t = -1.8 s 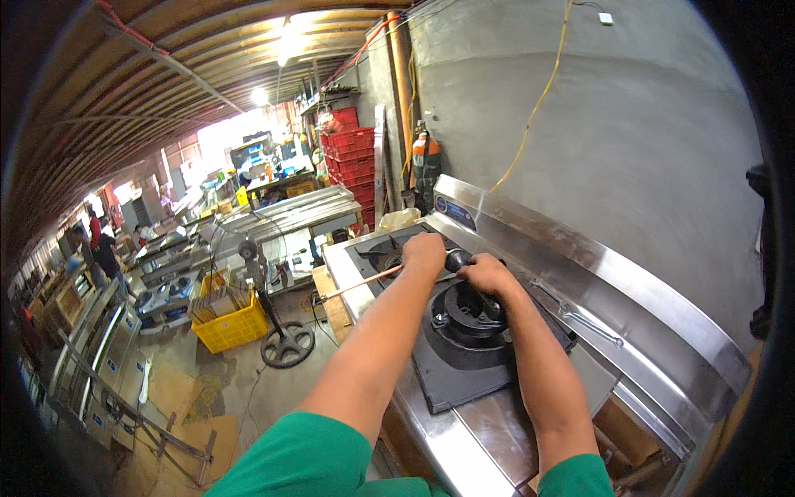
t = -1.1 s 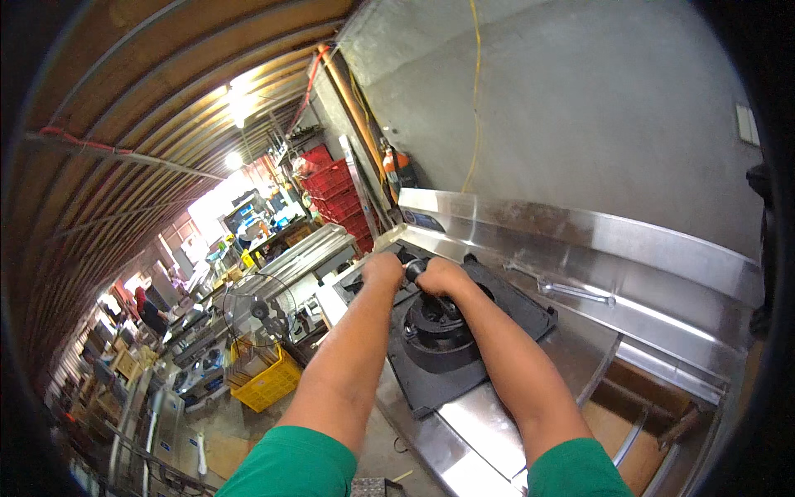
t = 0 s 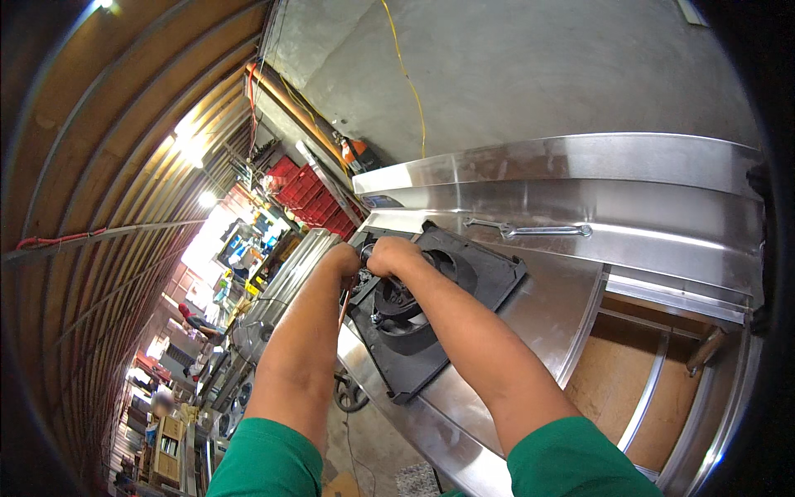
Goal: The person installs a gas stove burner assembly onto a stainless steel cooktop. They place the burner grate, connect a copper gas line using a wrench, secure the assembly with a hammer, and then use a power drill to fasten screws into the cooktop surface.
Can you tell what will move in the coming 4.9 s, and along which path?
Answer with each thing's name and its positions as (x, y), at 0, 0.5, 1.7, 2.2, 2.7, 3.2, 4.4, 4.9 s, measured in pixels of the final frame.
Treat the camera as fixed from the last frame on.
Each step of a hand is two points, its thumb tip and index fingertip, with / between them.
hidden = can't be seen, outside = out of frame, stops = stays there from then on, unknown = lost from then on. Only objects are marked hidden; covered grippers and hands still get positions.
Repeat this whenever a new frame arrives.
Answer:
black square cast-iron burner assembly: (416, 298) (416, 299) (409, 303) (410, 302) (432, 300) (435, 303) (398, 281) (447, 264)
bent copper gas pipe: (344, 306) hidden (347, 322) (344, 322) (353, 306) (353, 306) (328, 275) (299, 368)
left hand: (354, 273)/(350, 271) (348, 278)/(344, 271) (345, 286)/(344, 276) (344, 285)/(347, 277) (362, 261)/(372, 283) (375, 242)/(387, 259) (366, 237)/(380, 235) (381, 271)/(450, 239)
right hand: (377, 263)/(381, 260) (375, 267)/(378, 261) (374, 268)/(375, 261) (375, 268)/(377, 262) (389, 265)/(405, 253) (401, 270)/(416, 252) (397, 244)/(411, 219) (441, 346)/(522, 187)

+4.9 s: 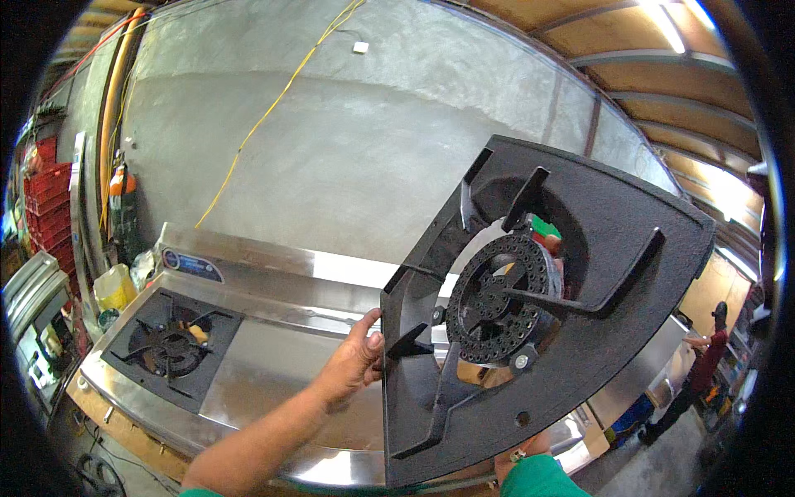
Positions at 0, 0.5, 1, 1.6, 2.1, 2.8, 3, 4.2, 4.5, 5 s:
black square cast-iron burner assembly: (503, 304) (549, 315) (556, 307) (516, 363) (503, 380) (511, 381) (509, 382) (490, 387) (488, 391) (501, 387)
bent copper gas pipe: (487, 368) (644, 366) (628, 334) (561, 376) (537, 392) hidden hidden hidden hidden hidden
rubber mallet with orange handle: hidden hidden hidden hidden hidden (572, 392) (572, 392) (572, 392) (572, 392) (551, 405)
left hand: (372, 330)/(382, 316) (433, 382)/(472, 369) (484, 369)/(456, 326) (483, 391)/(463, 357) (485, 390)/(471, 371) (468, 377)/(441, 366) (459, 379)/(432, 371) (450, 384)/(445, 377) (443, 390)/(441, 384) (456, 371)/(447, 356)
right hand: (540, 315)/(544, 279) (597, 295)/(586, 266) (615, 308)/(610, 291) (562, 390)/(565, 380) (555, 405)/(560, 395) (553, 414)/(557, 400) (558, 411)/(561, 396) (516, 384)/(512, 380) (517, 384)/(514, 383) (532, 378)/(529, 376)

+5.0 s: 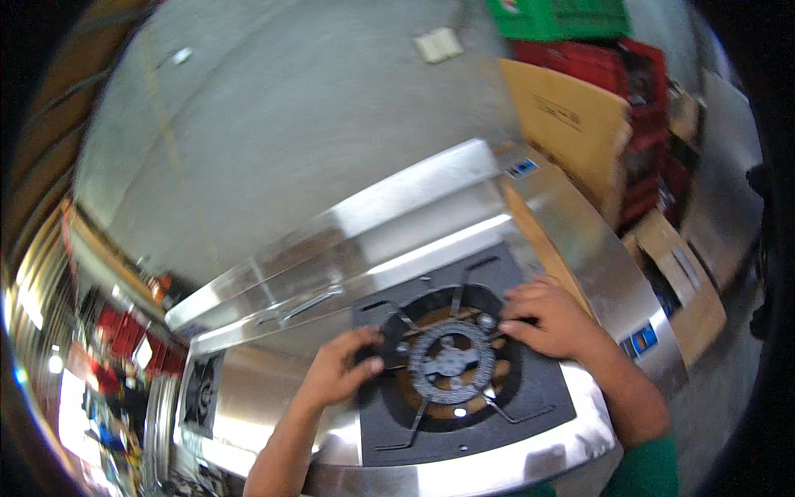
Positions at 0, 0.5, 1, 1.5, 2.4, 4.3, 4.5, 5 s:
rubber mallet with orange handle: (577, 341) (568, 342) (562, 343) (641, 235) (606, 83) (209, 340) (131, 343) (174, 384)
left hand: (374, 361)/(368, 339) (311, 330)/(299, 320) (284, 329)/(271, 321) (407, 388)/(387, 342) (416, 398)/(400, 360) (224, 412)/(209, 406) (232, 418)/(218, 413) (232, 420)/(218, 411)
right hand: (503, 335)/(506, 324) (567, 287)/(569, 280) (568, 396)/(580, 370) (643, 326)/(652, 302) (641, 258)/(649, 209) (264, 386)/(275, 363) (177, 348)/(186, 337) (201, 372)/(210, 363)

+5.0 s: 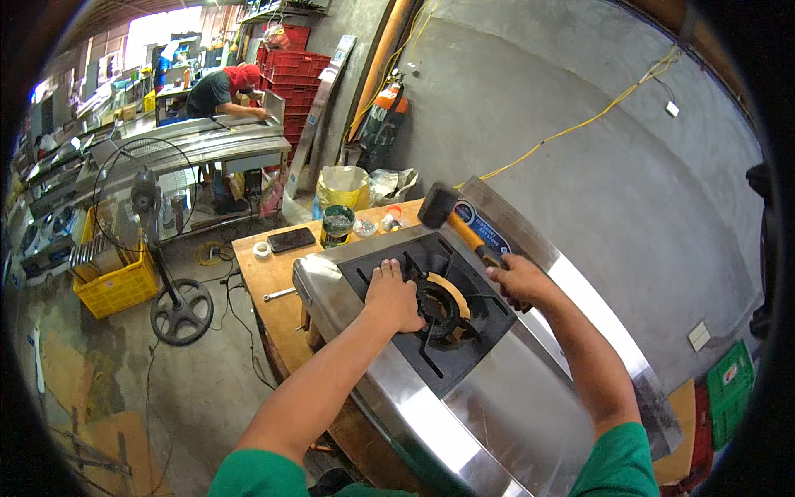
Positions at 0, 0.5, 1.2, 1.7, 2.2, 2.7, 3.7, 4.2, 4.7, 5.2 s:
rubber mallet with orange handle: (467, 234) (472, 254) (686, 300) hidden hidden hidden hidden hidden hidden hidden
orange and gray corded power drill: hidden hidden hidden hidden hidden hidden (322, 447) (331, 445) (344, 437) (297, 454)
left hand: (417, 322)/(403, 285) (420, 319)/(403, 285) (422, 285)/(412, 278) (377, 267)/(370, 255) (380, 242)/(366, 234) (268, 268)/(266, 260) (315, 483)/(307, 479) (344, 449)/(342, 444) (346, 453)/(347, 449) (282, 469)/(289, 460)
right hand: (488, 270)/(497, 276) (491, 294)/(500, 296) (654, 378)/(658, 367) outside unknown

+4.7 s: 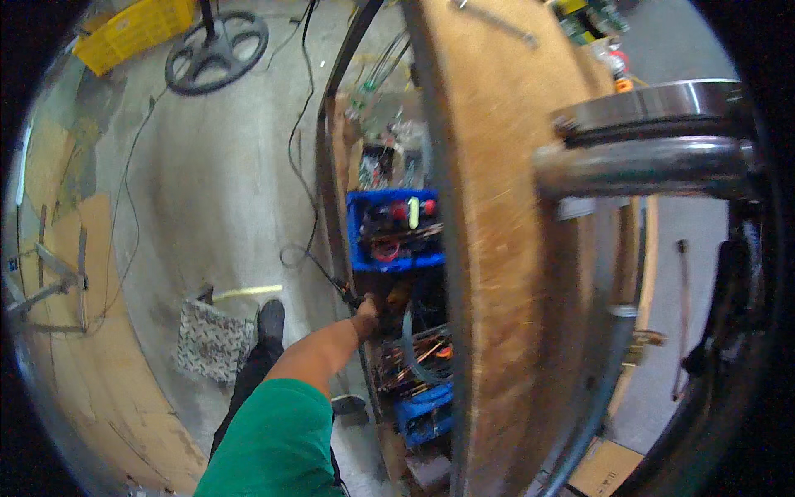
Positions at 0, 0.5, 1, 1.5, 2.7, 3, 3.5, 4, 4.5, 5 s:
orange and gray corded power drill: (388, 302) (338, 371) hidden hidden hidden hidden hidden hidden hidden hidden
left hand: (375, 321)/(376, 312) (292, 374)/(306, 350) unknown
right hand: outside (649, 484)/(651, 475) unknown

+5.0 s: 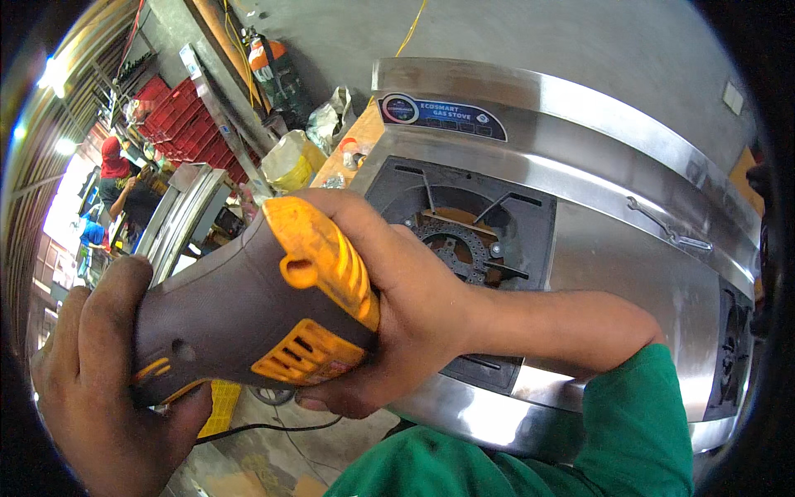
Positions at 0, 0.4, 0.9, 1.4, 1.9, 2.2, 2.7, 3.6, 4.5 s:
orange and gray corded power drill: (261, 311) (259, 315) (250, 312) (264, 315) (276, 317) (278, 330) (285, 330) (274, 325) (444, 39)
left hand: (170, 383)/(138, 263) (158, 391)/(104, 281) (187, 378)/(88, 265) (233, 391)/(134, 293) (189, 384)/(133, 294) (181, 394)/(135, 309) (187, 403)/(137, 316) (208, 411)/(134, 314) (379, 54)/outside
right hand: (317, 384)/(287, 201) (314, 401)/(285, 219) (305, 394)/(298, 222) (331, 409)/(284, 219) (340, 414)/(289, 221) (353, 425)/(289, 230) (355, 419)/(285, 232) (333, 416)/(278, 222) (442, 44)/(472, 8)

